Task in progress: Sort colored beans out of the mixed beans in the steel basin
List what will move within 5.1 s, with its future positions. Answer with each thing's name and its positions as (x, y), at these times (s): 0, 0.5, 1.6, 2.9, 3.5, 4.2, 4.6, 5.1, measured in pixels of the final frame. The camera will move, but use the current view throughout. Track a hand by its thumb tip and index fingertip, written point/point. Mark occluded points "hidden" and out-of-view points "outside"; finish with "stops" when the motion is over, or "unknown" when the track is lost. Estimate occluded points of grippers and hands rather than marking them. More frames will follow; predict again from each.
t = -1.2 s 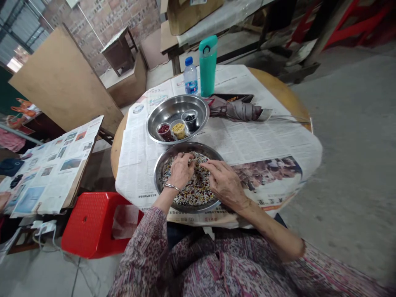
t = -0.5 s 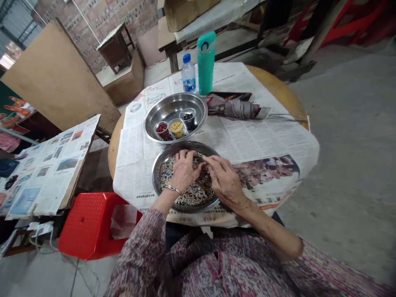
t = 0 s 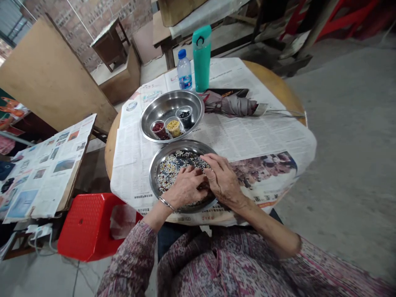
left hand: (206, 189)/(206, 183) (191, 201)/(196, 196) (183, 194)/(186, 179) (195, 174)/(199, 173) (206, 188)/(210, 183) (171, 180)/(175, 179) stops
right hand: (207, 170)/(200, 156) (204, 170)/(198, 158) (203, 170)/(197, 160) (204, 170)/(198, 160) (206, 171)/(198, 161) (195, 174)/(192, 167) (189, 172)/(181, 171) (186, 183)/(181, 183)

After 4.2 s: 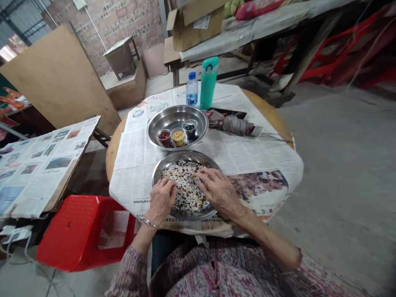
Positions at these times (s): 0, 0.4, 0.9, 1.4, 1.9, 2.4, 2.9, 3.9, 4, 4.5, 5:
left hand: (174, 186)/(178, 186) (173, 185)/(177, 185) (173, 185)/(178, 186) (171, 185)/(176, 185) (168, 190)/(173, 192) (165, 190)/(170, 191) (168, 189)/(171, 188) (168, 188)/(170, 194) stops
right hand: (199, 182)/(195, 175) (192, 180)/(184, 179) (188, 191)/(183, 190) (177, 180)/(175, 177) (198, 177)/(193, 178) (169, 184)/(168, 177) (189, 194)/(187, 194) (196, 189)/(192, 189) (198, 189)/(192, 189) (194, 188)/(191, 190) (191, 183)/(190, 186)

